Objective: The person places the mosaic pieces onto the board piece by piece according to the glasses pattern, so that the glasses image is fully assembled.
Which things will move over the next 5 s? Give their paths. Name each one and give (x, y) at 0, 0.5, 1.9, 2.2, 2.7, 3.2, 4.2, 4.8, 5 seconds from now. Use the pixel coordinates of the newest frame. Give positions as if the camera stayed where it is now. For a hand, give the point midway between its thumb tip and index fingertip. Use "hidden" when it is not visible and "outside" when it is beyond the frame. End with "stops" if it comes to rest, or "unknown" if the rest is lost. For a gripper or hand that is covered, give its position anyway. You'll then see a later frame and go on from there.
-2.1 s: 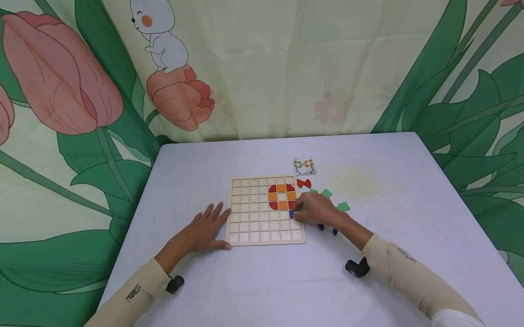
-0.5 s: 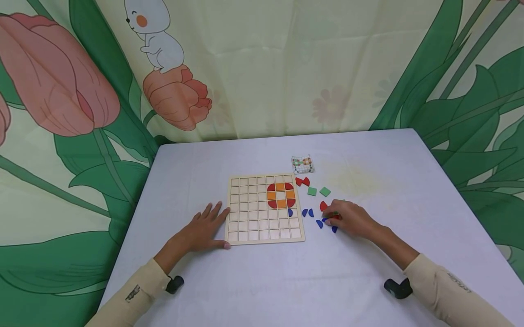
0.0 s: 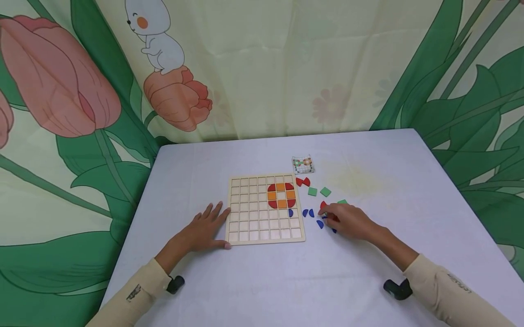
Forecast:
blue semicircle mosaic piece: (324, 216) (308, 218) (295, 222) stops
right hand: (325, 222) (308, 222) (296, 225) (298, 224) (296, 225) (303, 220) (312, 213) stops

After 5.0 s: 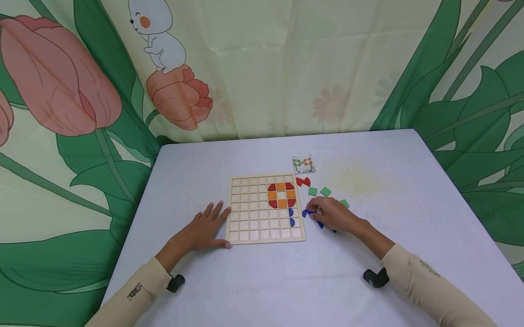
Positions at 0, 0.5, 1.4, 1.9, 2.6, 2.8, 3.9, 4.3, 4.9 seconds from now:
blue semicircle mosaic piece: (310, 212) (308, 209) (289, 228) (286, 233) stops
right hand: (311, 215) (306, 212) (289, 231) (288, 236) (288, 236) (288, 235) (292, 228) (312, 203) (328, 191)

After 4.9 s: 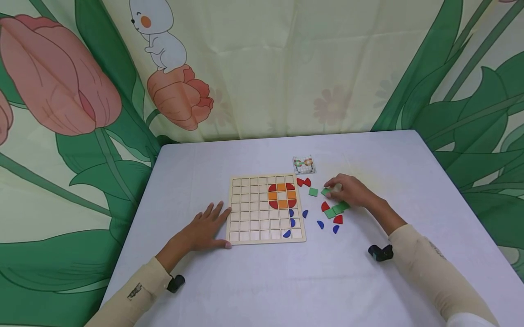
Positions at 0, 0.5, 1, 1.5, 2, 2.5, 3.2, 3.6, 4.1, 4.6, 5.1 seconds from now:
green square mosaic piece: (327, 193) (326, 192) (323, 191) (311, 186) (293, 188) (283, 190) (271, 193) (267, 194) (264, 195) stops
right hand: (328, 192) (329, 192) (325, 191) (311, 188) (294, 189) (286, 191) (272, 194) (268, 194) stops

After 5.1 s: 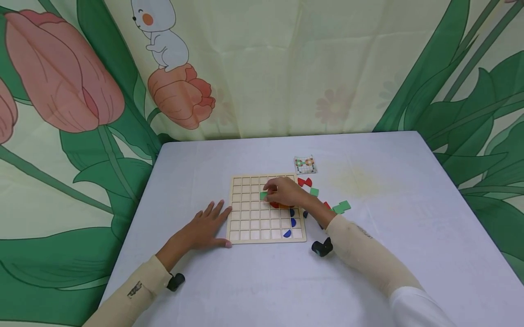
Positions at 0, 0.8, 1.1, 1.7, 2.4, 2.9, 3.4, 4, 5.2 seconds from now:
green square mosaic piece: (314, 192) (314, 191) (314, 191) (314, 191) (313, 191) (307, 191) (294, 192) (281, 194) (262, 192)
right hand: (266, 196) (308, 189) (317, 189) (315, 192) (314, 191) (309, 192) (296, 193) (283, 194) (264, 193)

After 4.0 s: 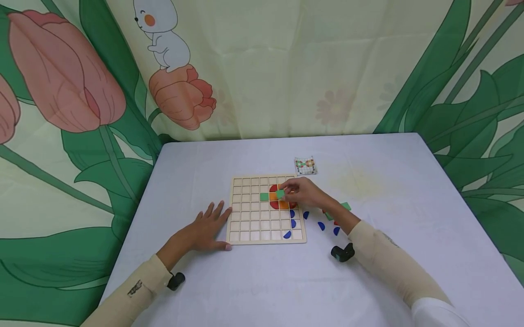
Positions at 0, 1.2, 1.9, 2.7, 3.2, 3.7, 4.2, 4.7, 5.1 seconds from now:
green square mosaic piece: (281, 194) (262, 193) (254, 197) stops
right hand: (284, 195) (264, 194) (257, 199) (260, 196) (285, 189) (309, 183) stops

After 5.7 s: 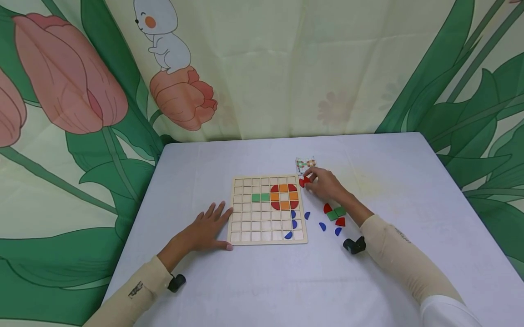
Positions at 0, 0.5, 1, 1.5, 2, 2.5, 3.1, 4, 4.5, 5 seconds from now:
red quarter-circle mosaic piece: (308, 180) (300, 181) (288, 180) (275, 182) (263, 188) (257, 188) stops
right hand: (308, 181) (299, 180) (287, 181) (275, 183) (263, 188) (258, 190) (258, 191) (292, 191) (338, 206) (348, 209)

